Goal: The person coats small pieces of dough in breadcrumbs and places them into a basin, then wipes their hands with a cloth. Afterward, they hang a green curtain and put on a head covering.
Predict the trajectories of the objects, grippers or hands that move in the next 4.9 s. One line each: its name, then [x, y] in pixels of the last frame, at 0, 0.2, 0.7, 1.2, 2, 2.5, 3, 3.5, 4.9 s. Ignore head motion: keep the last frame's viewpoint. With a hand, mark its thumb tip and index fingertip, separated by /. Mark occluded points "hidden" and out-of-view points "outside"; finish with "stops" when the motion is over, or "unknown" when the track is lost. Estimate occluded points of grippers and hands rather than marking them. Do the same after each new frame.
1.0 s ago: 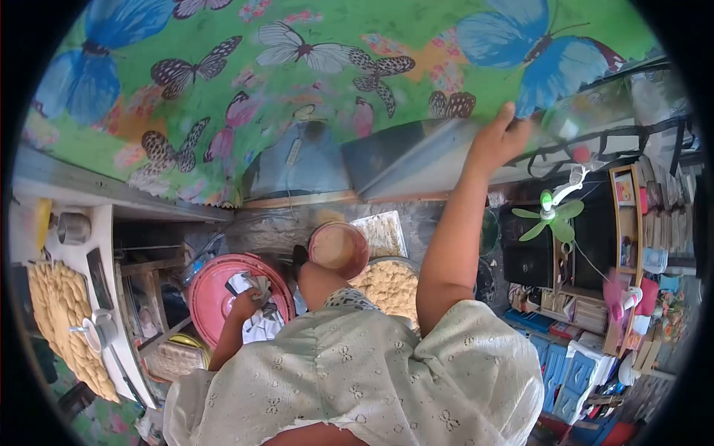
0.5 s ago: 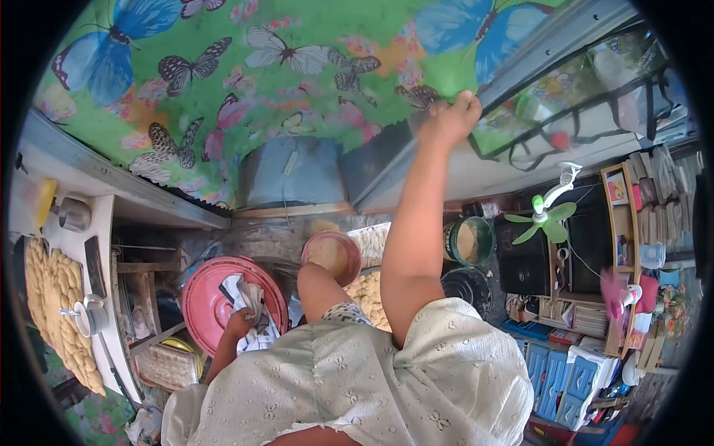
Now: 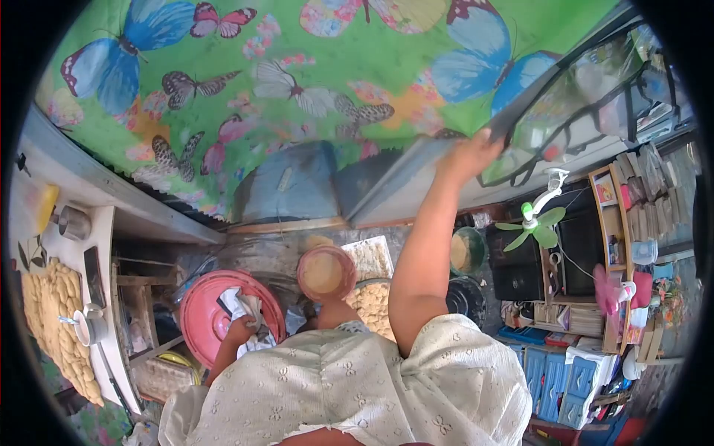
green butterfly-print curtain: [299, 95] [315, 94] [326, 101] [306, 125] [329, 140] [295, 149] stops
white cloth with dark trim: [245, 318] [246, 316] [245, 314] [247, 321] [248, 319] [246, 322] [248, 314] hidden [460, 383]
left hand: [254, 329]/[254, 320] [254, 327]/[253, 319] [256, 327]/[254, 320] [251, 324]/[250, 318] [252, 328]/[252, 322] [254, 332]/[253, 325] [246, 322]/[246, 318] [262, 326]/[261, 323] [454, 397]/[458, 395]
right hand: [486, 128]/[498, 130] [495, 129]/[516, 137] [500, 128]/[501, 129] [474, 141]/[490, 128] [499, 160]/[494, 153] [483, 179]/[479, 174] [427, 352]/[426, 352] [397, 423]/[398, 421] [446, 399]/[449, 394]

